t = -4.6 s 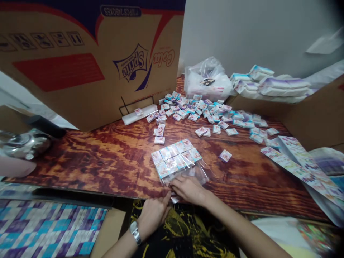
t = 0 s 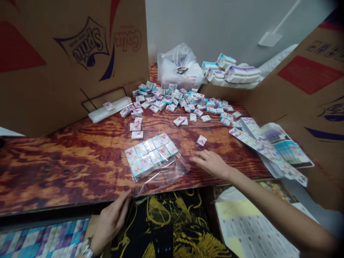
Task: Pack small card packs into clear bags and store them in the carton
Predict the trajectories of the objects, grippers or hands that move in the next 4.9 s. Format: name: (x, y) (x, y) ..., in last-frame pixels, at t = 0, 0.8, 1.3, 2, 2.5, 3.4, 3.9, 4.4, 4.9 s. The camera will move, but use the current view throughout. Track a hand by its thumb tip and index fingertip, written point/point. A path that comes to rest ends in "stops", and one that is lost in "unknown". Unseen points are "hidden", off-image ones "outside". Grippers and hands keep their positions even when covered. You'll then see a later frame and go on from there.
clear bag filled with card packs: (152, 156) (153, 154) (153, 152) (151, 150) (152, 151) (149, 149) (150, 149) (155, 150) (155, 150)
left hand: (128, 203)/(132, 190) (134, 185)/(141, 180) (132, 167)/(134, 170) (130, 159)/(123, 165) (128, 158)/(126, 163) (129, 163)/(122, 154) (135, 157)/(126, 150) (182, 167)/(179, 156) (222, 178)/(220, 181)
right hand: (199, 164)/(190, 161) (181, 154)/(178, 154) (174, 144)/(176, 148) (172, 142)/(176, 148) (171, 140)/(174, 147) (173, 145)/(173, 136) (178, 145)/(173, 140) (201, 162)/(188, 150) (222, 177)/(203, 160)

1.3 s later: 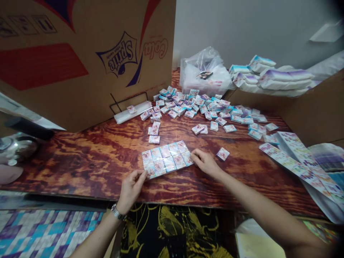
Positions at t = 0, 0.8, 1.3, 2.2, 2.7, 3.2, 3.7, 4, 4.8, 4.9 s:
label sheet with yellow backing: (261, 249) (261, 249) (261, 249) (261, 249) (261, 249) (261, 249) (261, 249) (261, 249) outside outside
left hand: (146, 173)/(147, 176) (145, 165)/(138, 169) (143, 163)/(141, 167) (144, 169)/(138, 158) (150, 163)/(142, 154) (200, 187)/(197, 171) (251, 211)/(248, 214) (282, 252)/(271, 248) (304, 257)/(307, 249) (304, 254)/(304, 243)
right hand: (191, 155)/(192, 160) (189, 153)/(192, 158) (188, 149)/(190, 157) (190, 156)/(190, 146) (195, 158)/(189, 150) (223, 184)/(207, 166) (252, 211)/(225, 182) outside/(258, 213) outside outside

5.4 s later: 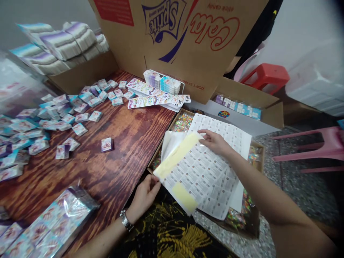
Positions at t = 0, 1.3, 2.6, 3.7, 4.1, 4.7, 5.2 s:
label sheet with yellow backing: (188, 172) (187, 169) (179, 173) (175, 185) (186, 170) (181, 171) (181, 172)
left hand: (162, 181)/(158, 182) (164, 167)/(162, 166) (154, 177)/(155, 164) (184, 168)/(179, 170) (161, 155)/(154, 154) (155, 148)/(157, 150) (154, 148)/(156, 153)
right hand: (199, 140)/(198, 134) (252, 151)/(249, 148) (211, 143)/(209, 130) (215, 156)/(218, 156) (204, 137)/(208, 139) (158, 149)/(153, 144) (158, 151)/(155, 150)

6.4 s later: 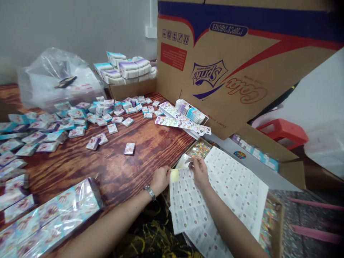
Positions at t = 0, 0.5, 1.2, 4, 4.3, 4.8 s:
clear bag filled with card packs: (54, 221) (54, 221) outside hidden hidden hidden
label sheet with yellow backing: (193, 199) (191, 192) stops
small white label sticker: (188, 164) (103, 189) (31, 229) hidden hidden hidden
left hand: (170, 171)/(173, 174) (82, 237)/(92, 220) outside/(27, 237) unknown
right hand: (193, 160)/(191, 161) (106, 183)/(110, 180) (43, 215)/(46, 214) unknown

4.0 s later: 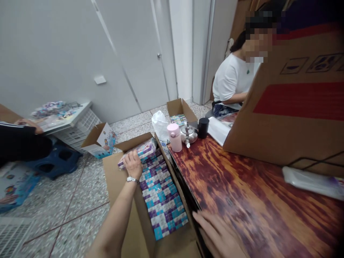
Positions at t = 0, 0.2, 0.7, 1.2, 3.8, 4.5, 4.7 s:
clear bag filled with card packs: (138, 153) (138, 155) (144, 156) (143, 152) hidden hidden hidden
left hand: (138, 161)/(135, 150) (139, 161)/(138, 152) (149, 156)/(147, 151) (151, 155)/(148, 147) unknown
right hand: (208, 232)/(193, 217) (183, 195)/(174, 179) (189, 191)/(174, 177) (188, 193)/(174, 177) unknown

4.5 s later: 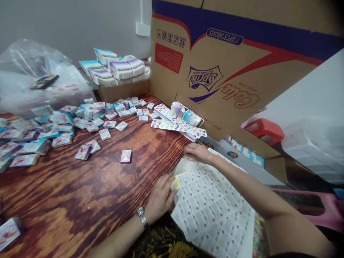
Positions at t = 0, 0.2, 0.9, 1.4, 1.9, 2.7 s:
empty clear plastic bag: (184, 165) (175, 163) (113, 191) (99, 205) (78, 214) (68, 221)
left hand: (176, 191)/(176, 177) (170, 169)/(166, 164) (75, 196)/(76, 209) (45, 217)/(48, 219) (100, 257)/(96, 235) outside/(33, 236)
right hand: (184, 154)/(184, 156) (170, 151)/(169, 152) (112, 203)/(110, 194) (94, 213)/(96, 209) (75, 190)/(73, 189) (82, 228)/(67, 226)

